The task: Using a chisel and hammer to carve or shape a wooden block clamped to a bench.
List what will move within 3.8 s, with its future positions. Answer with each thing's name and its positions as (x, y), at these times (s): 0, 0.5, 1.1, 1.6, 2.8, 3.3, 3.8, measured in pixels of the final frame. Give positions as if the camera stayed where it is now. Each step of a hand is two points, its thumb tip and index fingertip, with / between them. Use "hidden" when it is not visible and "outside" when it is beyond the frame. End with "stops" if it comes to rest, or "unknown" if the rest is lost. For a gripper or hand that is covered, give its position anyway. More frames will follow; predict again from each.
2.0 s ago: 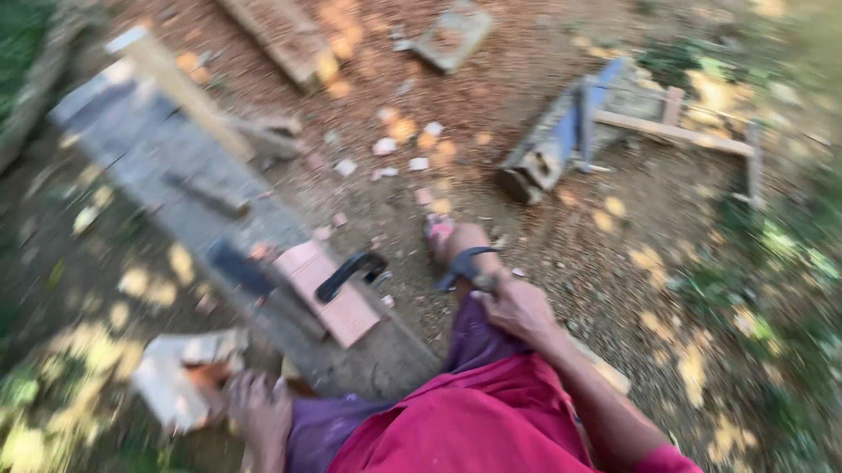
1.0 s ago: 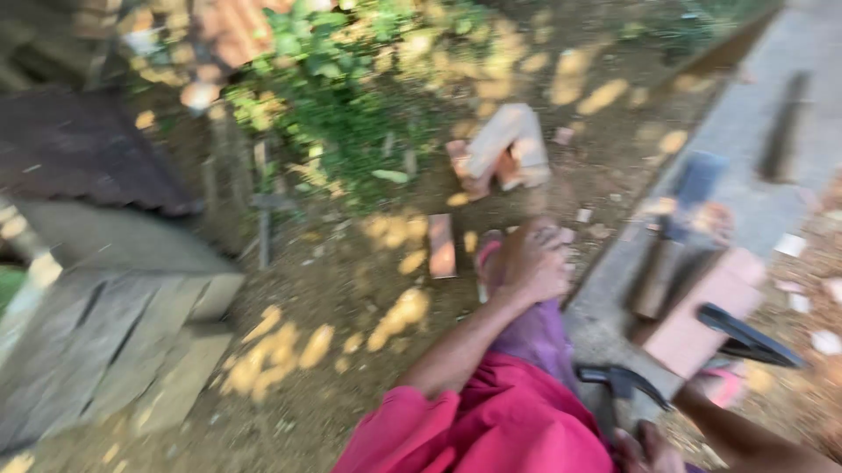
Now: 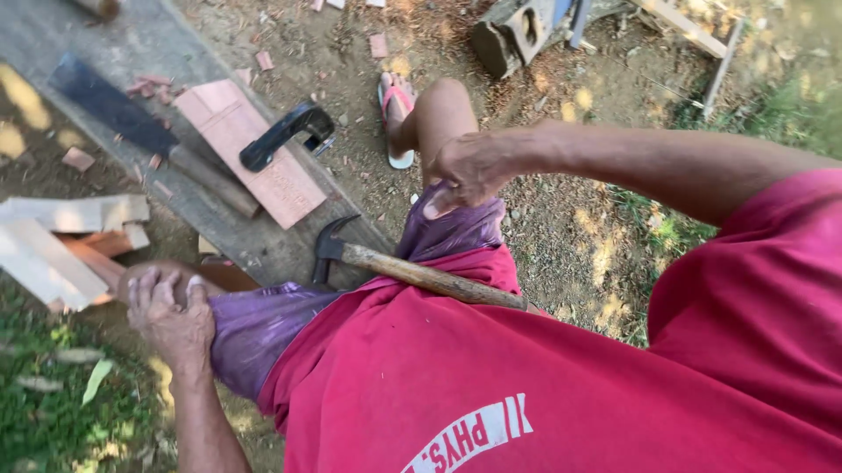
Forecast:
left hand: (194, 292)/(178, 289) (190, 276)/(177, 271) (189, 310)/(173, 307) (189, 309)/(134, 309) unknown
right hand: (426, 218)/(453, 199) (396, 249)/(416, 227) (376, 228)/(377, 198) (375, 253)/(389, 242) unknown

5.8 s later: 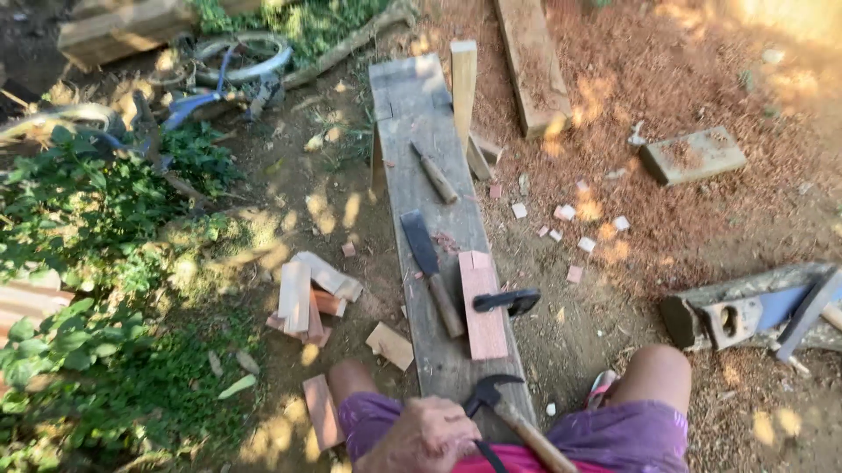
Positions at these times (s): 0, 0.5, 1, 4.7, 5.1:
left hand: (470, 447)/(465, 442) (436, 441)/(437, 430) (417, 435)/(413, 413) outside/(275, 449) outside/(415, 466)

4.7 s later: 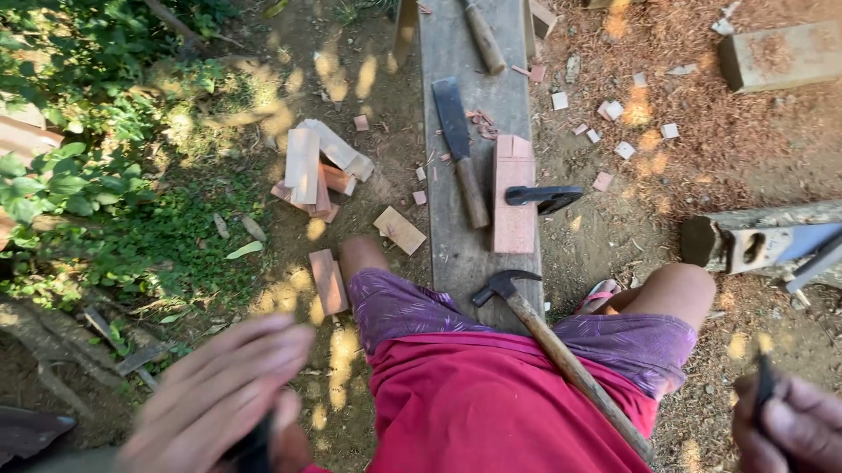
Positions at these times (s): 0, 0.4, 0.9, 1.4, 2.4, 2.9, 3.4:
left hand: (324, 391)/(297, 366) (445, 415)/(454, 394) (519, 460)/(561, 455) (519, 454)/(544, 405) outside unknown
right hand: (766, 416)/(755, 419) (592, 429)/(571, 431) (552, 461)/(526, 462) outside/(530, 448) (598, 421)/(579, 412) (562, 403)/(552, 416) (560, 388)/(555, 398)

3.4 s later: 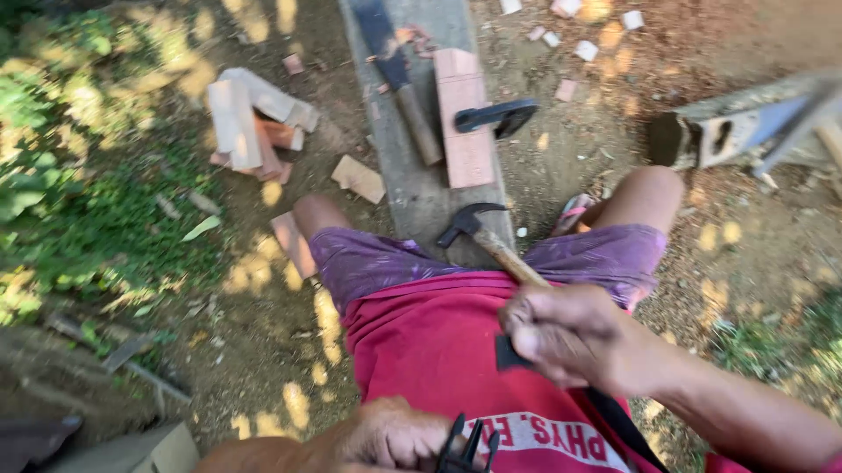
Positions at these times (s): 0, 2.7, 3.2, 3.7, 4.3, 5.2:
right hand: (523, 340)/(520, 348) (518, 331)/(510, 339) (544, 369)/(524, 351) (531, 332)/(516, 332) (537, 396)/(512, 386) (497, 385)/(474, 382)

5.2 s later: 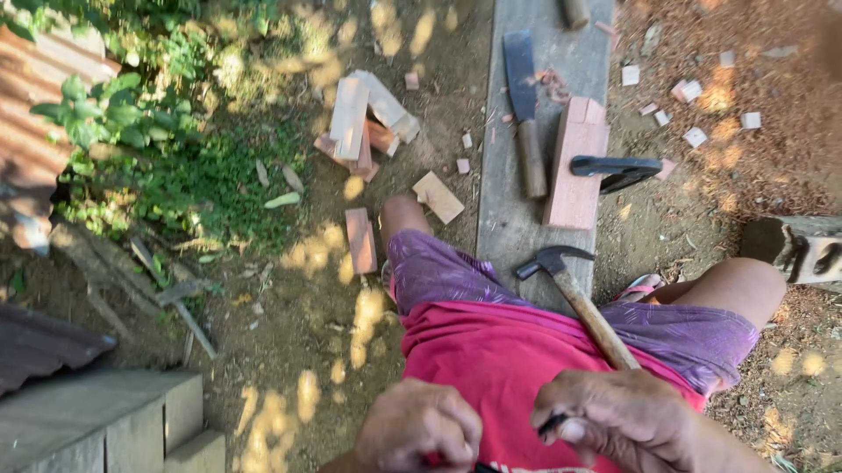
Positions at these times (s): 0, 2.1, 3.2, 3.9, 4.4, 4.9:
left hand: (470, 465)/(459, 455) (293, 370)/(306, 358) (485, 457)/(478, 438) (478, 458)/(473, 447) outside/(480, 461) (410, 472)/outside

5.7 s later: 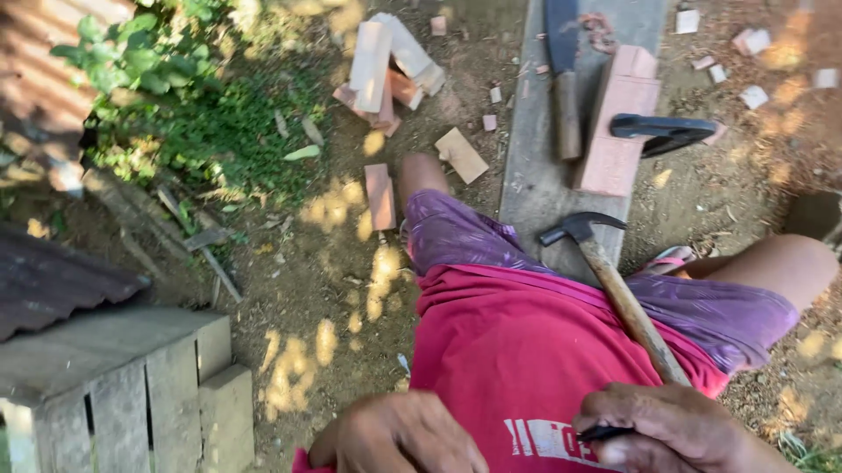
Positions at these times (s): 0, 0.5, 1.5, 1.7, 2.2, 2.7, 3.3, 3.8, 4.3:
claw hammer with wooden handle: (622, 302) (622, 302) (622, 302) (622, 302) (644, 321) (634, 321) stops
left hand: outside (451, 250)/(451, 243) (447, 243)/(450, 242) (448, 240)/(449, 241) (442, 238)/(443, 241) stops
right hand: (604, 447)/(585, 429) (620, 410)/(596, 383) (670, 410)/(639, 387) (655, 412)/(626, 393) (607, 287)/(613, 284) (597, 284)/(603, 283) stops

